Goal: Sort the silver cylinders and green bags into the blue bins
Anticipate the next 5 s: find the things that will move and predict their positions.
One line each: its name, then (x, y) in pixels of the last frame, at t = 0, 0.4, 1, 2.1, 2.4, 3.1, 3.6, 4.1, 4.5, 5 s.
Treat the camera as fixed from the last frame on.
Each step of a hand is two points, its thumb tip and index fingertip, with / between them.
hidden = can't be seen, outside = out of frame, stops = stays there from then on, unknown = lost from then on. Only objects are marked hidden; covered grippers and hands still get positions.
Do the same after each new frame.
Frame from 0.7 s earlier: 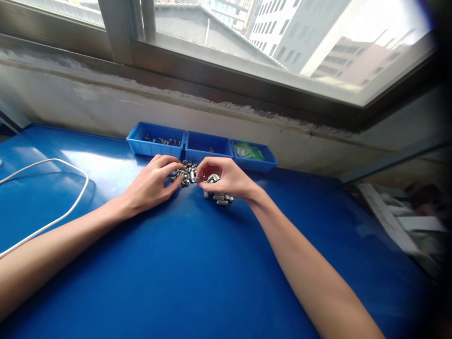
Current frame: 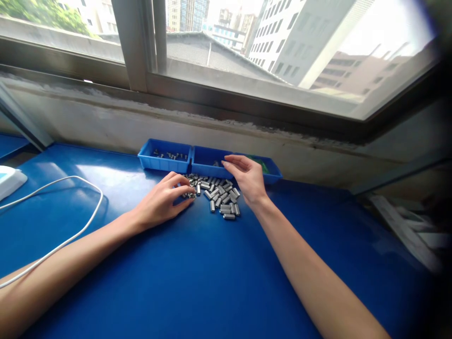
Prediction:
silver metal cylinder: (223, 162) (203, 161) stops
small silver cylinder: hidden hidden hidden hidden (181, 192) (181, 185) (166, 151) hidden hidden hidden
left hand: (193, 198)/(197, 193) (192, 197)/(197, 197) (187, 179)/(185, 175) (180, 192)/(184, 189) (178, 195)/(183, 193) (184, 188)/(183, 182) (172, 155)/(167, 147) (187, 200)/(189, 195) (184, 194)/(191, 190) (184, 188)/(189, 181)
right hand: (222, 162)/(225, 158) (212, 177)/(209, 176) (204, 195)/(199, 191) (198, 199)/(191, 191) stops

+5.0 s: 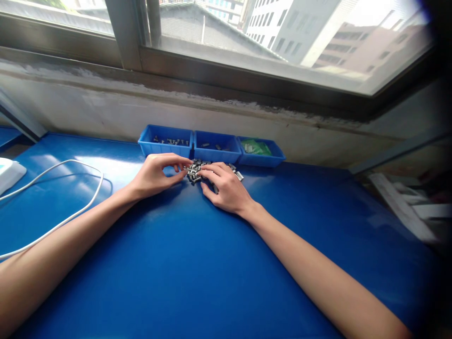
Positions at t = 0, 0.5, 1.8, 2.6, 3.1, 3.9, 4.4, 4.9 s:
left hand: (188, 172)/(193, 166) (192, 166)/(186, 164) (194, 187)/(197, 186) (195, 178)/(201, 176) (200, 174)/(192, 172) (170, 141)/(168, 120) (185, 156)/(186, 152) (182, 176)/(186, 174)

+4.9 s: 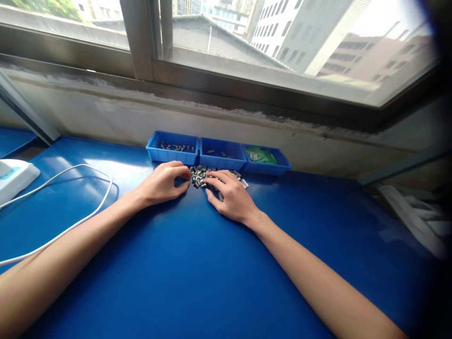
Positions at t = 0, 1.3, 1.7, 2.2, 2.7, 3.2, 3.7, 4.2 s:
small silver cylinder: hidden hidden hidden hidden (189, 176) (188, 168) (189, 168) (173, 142)
left hand: (187, 183)/(191, 181) (194, 169)/(191, 166) (190, 158)/(183, 140) (190, 176)/(198, 168) (189, 177)/(194, 175) (190, 169)/(193, 158) (191, 170)/(191, 157) (179, 146)/(176, 140)

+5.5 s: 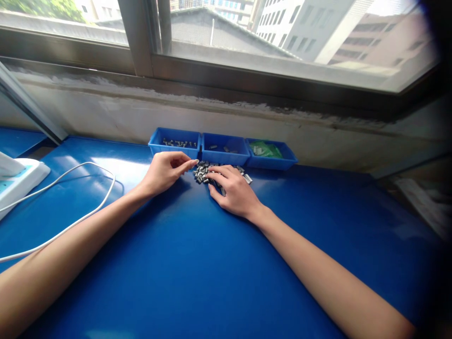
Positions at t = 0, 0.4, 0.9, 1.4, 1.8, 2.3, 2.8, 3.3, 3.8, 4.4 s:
small silver cylinder: hidden hidden hidden hidden (195, 179) (196, 170) (187, 150) (181, 145) hidden hidden
left hand: (199, 163)/(192, 167) (201, 162)/(198, 161) (188, 153)/(188, 147) (199, 183)/(200, 178) (193, 179)/(201, 176) (198, 173)/(200, 167) (191, 153)/(188, 148) (185, 148)/(185, 142) (201, 185)/(203, 181) (198, 167)/(199, 163)

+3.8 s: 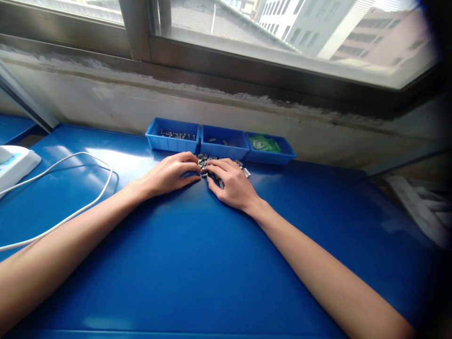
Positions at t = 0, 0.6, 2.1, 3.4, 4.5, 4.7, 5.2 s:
small silver cylinder: hidden hidden hidden hidden (194, 167) (195, 160) (190, 152)
left hand: (199, 178)/(202, 174) (197, 159)/(198, 155) (200, 177)/(208, 171) (203, 159)/(198, 156) (196, 168)/(195, 168) (201, 162)/(194, 161) (194, 152)/(191, 153)

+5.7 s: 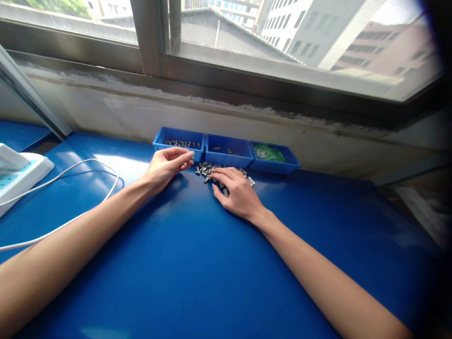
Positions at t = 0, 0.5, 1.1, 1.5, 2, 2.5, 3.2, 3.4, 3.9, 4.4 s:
left hand: (196, 154)/(192, 154) (195, 157)/(196, 154) (199, 177)/(201, 177) (200, 177)/(202, 175) (203, 174)/(201, 174) (206, 175)/(205, 171) (187, 144)/(181, 133) (194, 155)/(192, 148) (195, 172)/(199, 171) (199, 172)/(202, 168)

